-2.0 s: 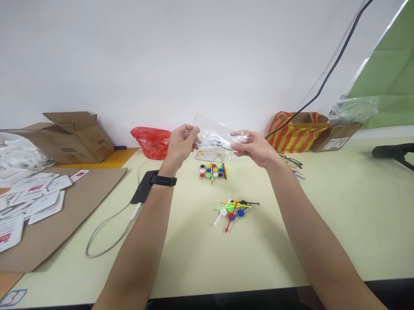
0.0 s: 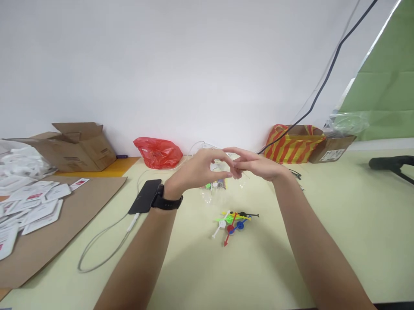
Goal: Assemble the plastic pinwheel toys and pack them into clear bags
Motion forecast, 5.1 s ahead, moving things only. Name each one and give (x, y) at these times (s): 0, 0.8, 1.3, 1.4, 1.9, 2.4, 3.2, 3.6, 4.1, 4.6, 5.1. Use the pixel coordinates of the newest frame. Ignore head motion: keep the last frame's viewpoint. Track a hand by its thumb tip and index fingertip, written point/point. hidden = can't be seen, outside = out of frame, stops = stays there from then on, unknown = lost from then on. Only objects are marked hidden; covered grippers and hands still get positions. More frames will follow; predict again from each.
clear plastic bag: (221, 179) (229, 189) (236, 192) (235, 184) (229, 166) (234, 177) (235, 197) (226, 188) (215, 193) (214, 182) (215, 172)
left hand: (231, 173)/(234, 170) (236, 184)/(238, 178) (234, 176)/(235, 180) (231, 169)/(230, 173) (222, 156)/(218, 158) (234, 175)/(231, 178) (237, 203)/(238, 214) (228, 187)/(235, 197) (227, 186)/(223, 183) (227, 175)/(223, 169) (217, 169)/(216, 150)
right hand: (233, 169)/(221, 155) (235, 170)/(218, 157) (230, 161)/(219, 152) (233, 152)/(219, 151) (236, 176)/(210, 161) (233, 185)/(215, 177) (225, 196)/(202, 171) (233, 193)/(209, 169) (226, 158)/(216, 151) (217, 167)/(221, 169) (222, 155)/(225, 158)

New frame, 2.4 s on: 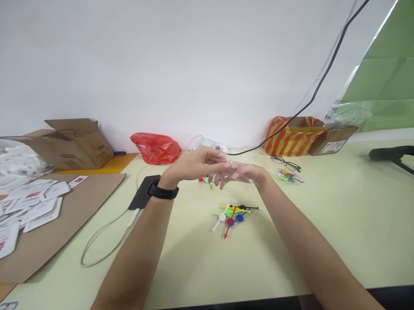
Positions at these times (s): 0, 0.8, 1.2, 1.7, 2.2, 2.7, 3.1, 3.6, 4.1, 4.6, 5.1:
clear plastic bag: (233, 171) (235, 190) (225, 182) (214, 186) (212, 175) (213, 166) (212, 162) (215, 165) (217, 167) (218, 172) (222, 179)
left hand: (233, 169)/(230, 172) (236, 196)/(237, 207) (227, 181)/(234, 190) (226, 180)/(222, 177) (226, 169)/(222, 163) (216, 162)/(215, 143) (213, 170)/(212, 167) (217, 172)/(212, 170) (225, 181)/(230, 171) (215, 172)/(235, 183) (224, 193)/(237, 191)
right hand: (232, 179)/(214, 171) (224, 189)/(201, 165) (232, 186)/(208, 164) (225, 151)/(214, 144) (215, 161)/(220, 162) (220, 148)/(224, 151) (222, 150)/(224, 152) (223, 148)/(217, 163) (230, 146)/(212, 168) (222, 170)/(218, 180) (239, 217)/(212, 200)

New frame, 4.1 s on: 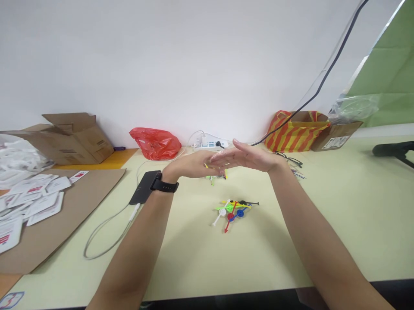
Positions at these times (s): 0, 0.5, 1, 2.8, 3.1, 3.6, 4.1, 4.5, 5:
clear plastic bag: (217, 162) (218, 167) (222, 175) (222, 148) (212, 147) (210, 149) (213, 157) (214, 158) (217, 160)
white plastic spinner arrow: (223, 212) (223, 212) (223, 212) (223, 212) (223, 212) (213, 219) (222, 146) (232, 132) (218, 157)
left hand: (225, 176)/(230, 166) (215, 167)/(235, 179) (224, 189)/(238, 186) (218, 160)/(228, 134) (207, 157)/(205, 136) (210, 159)/(207, 142) (215, 170)/(219, 158) (218, 173)/(227, 158) (217, 172)/(228, 160)
right hand: (230, 140)/(212, 163) (222, 165)/(218, 176) (240, 213)/(212, 195) (226, 136)/(216, 152) (215, 181)/(217, 179) (223, 218)/(216, 224) (229, 145)/(225, 142) (240, 129)/(238, 125) (234, 143)/(231, 147)

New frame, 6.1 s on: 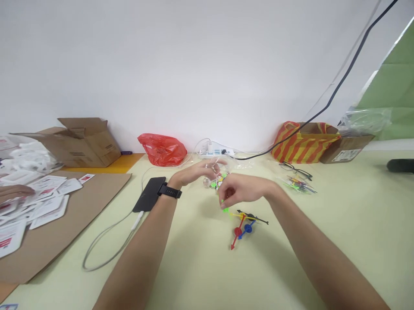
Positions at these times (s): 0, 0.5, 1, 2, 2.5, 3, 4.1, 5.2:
clear plastic bag: (217, 171) (219, 169) (219, 163) (218, 152) (219, 155) (221, 163) (230, 162) (223, 160)
green plastic spinner arrow: (226, 209) (246, 143) (235, 153) (218, 168) (217, 167) (219, 173) (224, 170) (219, 170)
yellow plastic spinner arrow: (241, 215) (241, 215) (241, 215) (241, 215) (243, 214) (243, 157) (240, 173) (233, 168)
right hand: (223, 210)/(225, 210) (256, 137)/(251, 141) (235, 169)/(229, 157) (256, 152)/(251, 149) (232, 215)/(236, 209) (244, 152)/(245, 154) unknown

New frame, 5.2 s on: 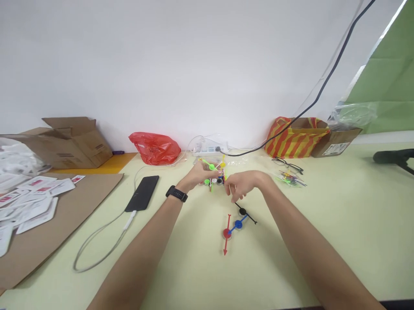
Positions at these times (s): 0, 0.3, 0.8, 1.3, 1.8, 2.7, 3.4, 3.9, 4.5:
clear plastic bag: (215, 157) (214, 156) (215, 156) (215, 157) (215, 157) (220, 166) (222, 164) (224, 164) (202, 145)
green plastic spinner arrow: (212, 167) (211, 167) (213, 168) (213, 168) (213, 168) (217, 174) (217, 172) (220, 172) (199, 160)
yellow plastic spinner arrow: (223, 164) (222, 165) (224, 167) (224, 168) (224, 168) (229, 176) (229, 174) (232, 173) (211, 157)
black plastic spinner arrow: (243, 211) (243, 211) (242, 210) (243, 210) (239, 206) (237, 155) (222, 170) (225, 172) (206, 160)
left hand: (222, 174)/(221, 170) (221, 176)/(221, 169) (222, 178)/(221, 169) (224, 179)/(223, 169) (224, 179)/(223, 169) (228, 184)/(228, 175) (229, 180)/(228, 173) (228, 186)/(229, 177) (212, 165)/(211, 154)
right hand: (235, 206)/(231, 197) (235, 203)/(230, 199) (236, 213)/(227, 208) (246, 211)/(238, 204) (252, 215)/(244, 207) (237, 157)/(233, 161) (231, 159)/(239, 162) (233, 159)/(231, 162) (230, 160)/(226, 155)

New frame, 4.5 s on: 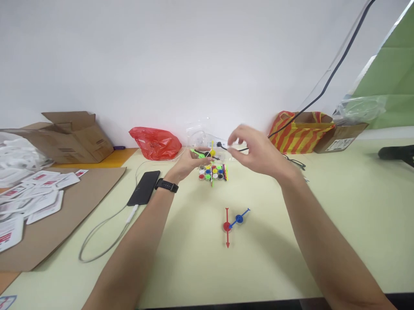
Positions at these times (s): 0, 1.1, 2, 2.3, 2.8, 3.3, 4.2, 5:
clear plastic bag: (204, 140) (223, 187) (222, 188) (221, 186) (223, 187) (225, 185) (222, 184) (223, 189)
green plastic spinner arrow: (201, 155) (220, 200) (220, 201) (218, 201) (219, 200) (220, 196) (219, 197) (219, 201)
yellow plastic spinner arrow: (212, 152) (233, 199) (232, 199) (230, 197) (233, 197) (234, 196) (232, 195) (233, 198)
black plastic spinner arrow: (207, 155) (226, 199) (227, 200) hidden hidden hidden hidden hidden
red plastic spinner arrow: (227, 226) (229, 162) (228, 199) (223, 196) (226, 199) (226, 194) (225, 195) (226, 198)
blue plastic spinner arrow: (239, 219) (239, 219) (239, 219) (239, 219) (240, 220) (235, 212) (233, 168) (215, 193)
left hand: (214, 160)/(212, 149) (234, 207)/(231, 192) (235, 207)/(232, 196) (234, 209)/(230, 191) (233, 210)/(230, 196) (235, 207)/(231, 195) (234, 204)/(230, 196) (234, 206)/(231, 199)
right hand: (231, 155)/(228, 150) (243, 160)/(235, 163) (228, 176)/(240, 187) (254, 176)/(255, 178) (251, 227)/(248, 218) (244, 217)/(241, 214) (245, 167)/(242, 171) (225, 184)/(218, 190)

